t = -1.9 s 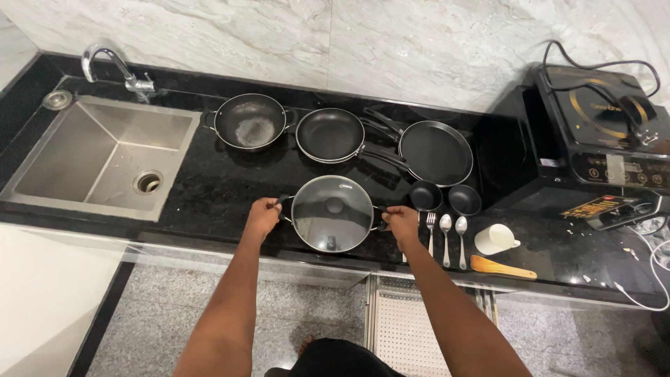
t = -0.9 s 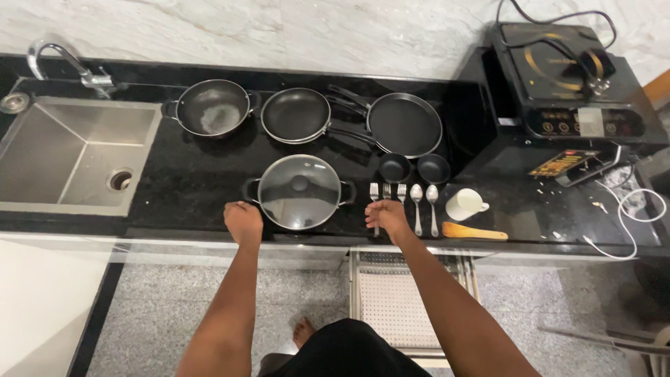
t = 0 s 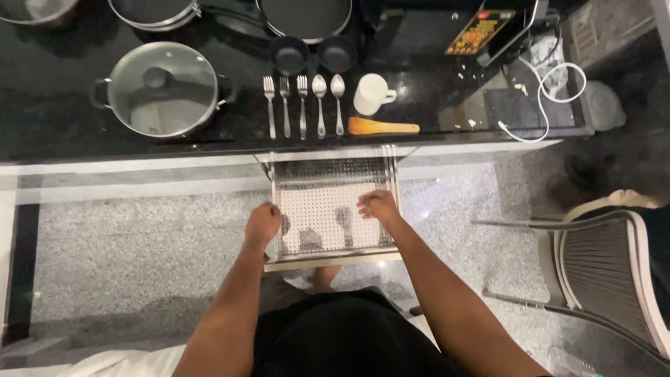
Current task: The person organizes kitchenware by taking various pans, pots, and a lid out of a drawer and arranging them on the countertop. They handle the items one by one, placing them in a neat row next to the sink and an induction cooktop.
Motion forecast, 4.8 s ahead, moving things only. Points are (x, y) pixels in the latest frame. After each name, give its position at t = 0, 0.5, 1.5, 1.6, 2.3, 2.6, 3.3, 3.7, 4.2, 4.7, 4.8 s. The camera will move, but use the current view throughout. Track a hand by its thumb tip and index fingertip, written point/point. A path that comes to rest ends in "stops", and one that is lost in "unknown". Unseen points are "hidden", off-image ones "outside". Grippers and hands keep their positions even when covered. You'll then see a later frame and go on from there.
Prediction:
grey-fronted drawer with perforated steel basket: (333, 213) (337, 214) (336, 204) (336, 203) (338, 188) (337, 188) (336, 175) (336, 167) hidden hidden hidden
left hand: (275, 210)/(275, 211) (291, 266)/(288, 276) (279, 251)/(283, 248) (278, 248)/(280, 246) (307, 238)/(296, 214) (306, 236)/(296, 212) (298, 209)/(295, 189) (294, 194)/(295, 171) (294, 186)/(293, 168) (289, 192)/(290, 165) (289, 189)/(290, 167)
right hand: (365, 201)/(361, 201) (400, 252)/(396, 256) (400, 238)/(399, 239) (400, 236)/(398, 237) (383, 217)/(391, 208) (375, 233)/(383, 204) (380, 209)/(379, 185) (382, 192)/(377, 166) (380, 182)/(374, 158) (379, 191)/(373, 166) (370, 193)/(365, 171)

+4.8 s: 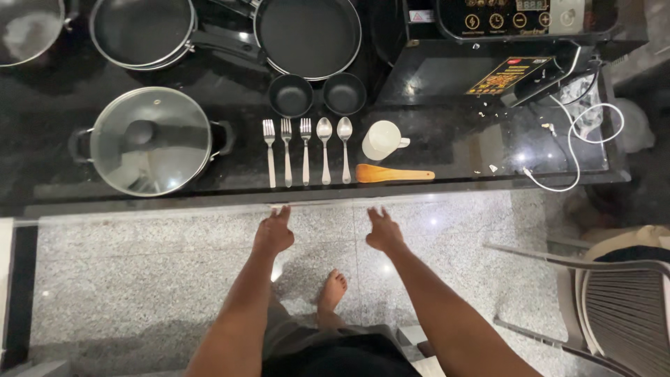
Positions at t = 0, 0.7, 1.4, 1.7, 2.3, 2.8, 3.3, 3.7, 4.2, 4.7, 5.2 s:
glass lid with black knob: (150, 140) (150, 140) (169, 120) (173, 117) (173, 121) (115, 72) (24, 45) (10, 24) (16, 11) stops
left hand: (285, 231)/(286, 204) (192, 166)/(189, 170) (133, 138)/(117, 113) (136, 141)/(121, 115) (123, 130)/(122, 119) (40, 78)/(42, 74) outside outside outside (5, 51)/(3, 53) (2, 53)/(4, 55)
right hand: (374, 235)/(369, 208) (234, 161)/(229, 154) (163, 133)/(167, 98) (166, 124)/(174, 92) (161, 128)/(173, 102) (99, 72)/(108, 46) (2, 43)/(12, 15) outside outside (9, 13)/outside (19, 15)/outside

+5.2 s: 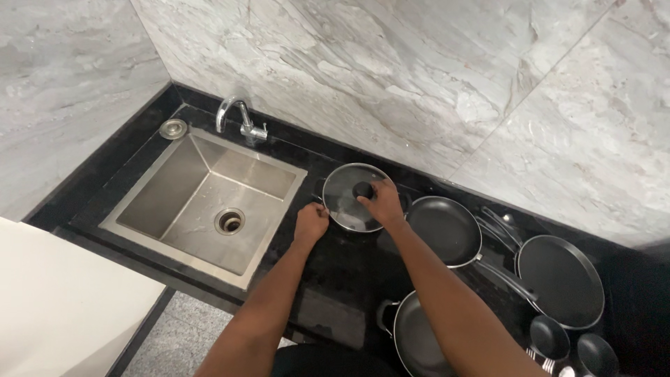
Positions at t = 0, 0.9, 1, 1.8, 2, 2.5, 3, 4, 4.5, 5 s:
black two-handled pan: (423, 335) (423, 335) (423, 335) (433, 322) (434, 323) (404, 297) (347, 262) (316, 245) stops
left hand: (327, 210)/(323, 209) (351, 232)/(345, 230) (361, 249)/(358, 246) (371, 270)/(368, 289) (371, 269)/(369, 294) (340, 258)/(337, 275) (292, 236)/(286, 242) (272, 214)/(271, 219) stops
right hand: (360, 200)/(369, 188) (412, 239)/(410, 233) (427, 249)/(426, 246) (467, 293)/(476, 321) (463, 287)/(470, 322) (431, 262)/(437, 288) (382, 242)/(384, 258) (362, 241)/(363, 251) stops

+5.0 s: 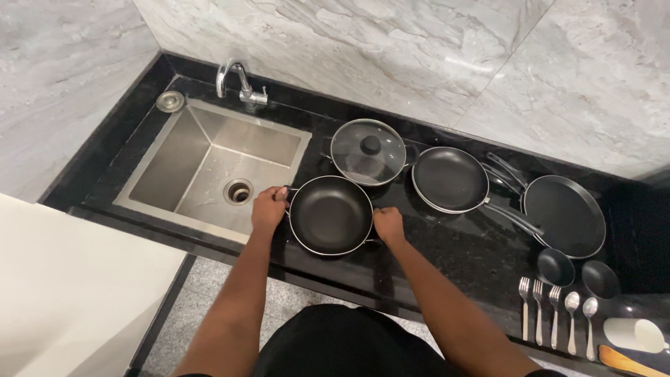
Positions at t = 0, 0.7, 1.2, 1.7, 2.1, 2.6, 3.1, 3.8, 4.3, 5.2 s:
left hand: (285, 190)/(285, 191) (332, 183)/(337, 177) (398, 207)/(404, 205) (423, 249)/(427, 239) (423, 267)/(420, 246) (431, 309)/(428, 285) (423, 357)/(424, 313) (476, 365)/(459, 322) outside/(506, 333) outside/(524, 353)
right hand: (377, 210)/(378, 218) (403, 215)/(400, 234) (447, 243)/(448, 257) (467, 269)/(465, 252) (464, 276)/(466, 268) (469, 320)/(469, 315) outside/(498, 360) outside outside outside

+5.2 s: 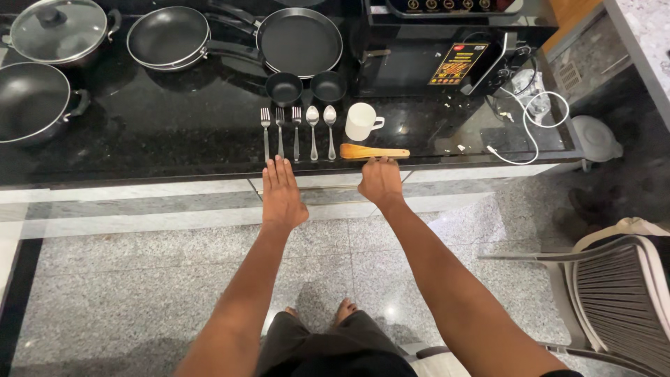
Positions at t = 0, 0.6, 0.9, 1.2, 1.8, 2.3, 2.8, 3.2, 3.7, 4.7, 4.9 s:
white-fronted drawer with plate rack: (327, 212) (327, 212) (327, 212) (327, 212) (327, 212) (327, 212) (327, 212) (326, 212) (330, 212) (328, 226) (329, 226)
left hand: (295, 201)/(283, 161) (288, 191)/(278, 161) (293, 182)/(280, 152) (290, 179)/(281, 149) (291, 180)/(282, 148) (309, 198)/(298, 174) (320, 219)/(315, 195) (322, 216)/(314, 191) (317, 212)/(312, 191) (321, 243)/(313, 210) (322, 247)/(314, 214)
right hand: (369, 178)/(374, 172) (371, 173)/(375, 164) (372, 164)/(380, 148) (377, 166)/(381, 140) (375, 171)/(382, 141) (369, 166)/(382, 139) (366, 162)/(382, 139) (364, 162)/(381, 141) (360, 163)/(379, 143) (343, 225)/(341, 205) (340, 227)/(338, 208)

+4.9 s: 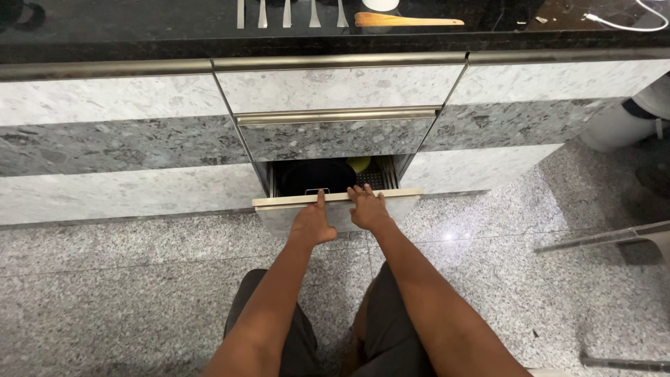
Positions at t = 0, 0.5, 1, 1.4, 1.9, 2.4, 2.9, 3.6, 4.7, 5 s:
white-fronted drawer with plate rack: (337, 201) (339, 211) (338, 229) (335, 240) (333, 254) (331, 263) stops
round black plate: (316, 179) (316, 179) (316, 179) (316, 179) (316, 179) (316, 179) (323, 230) (316, 222) (310, 218) (314, 204)
left hand: (327, 232)/(317, 189) (320, 243)/(317, 205) (315, 268)/(316, 227) (310, 272)/(314, 239) (307, 273)/(311, 272) (311, 255)/(306, 262) (300, 226)/(296, 212) (293, 230)/(292, 220) (278, 206)/(272, 201) (263, 195)/(256, 189)
right hand: (352, 211)/(349, 187) (359, 228)/(352, 201) (362, 248)/(351, 229) (361, 261)/(353, 239) (353, 268)/(358, 254) (342, 260)/(351, 252) (349, 227)/(352, 219) (338, 229)/(339, 220) (332, 204)/(338, 206) (356, 191)/(359, 194)

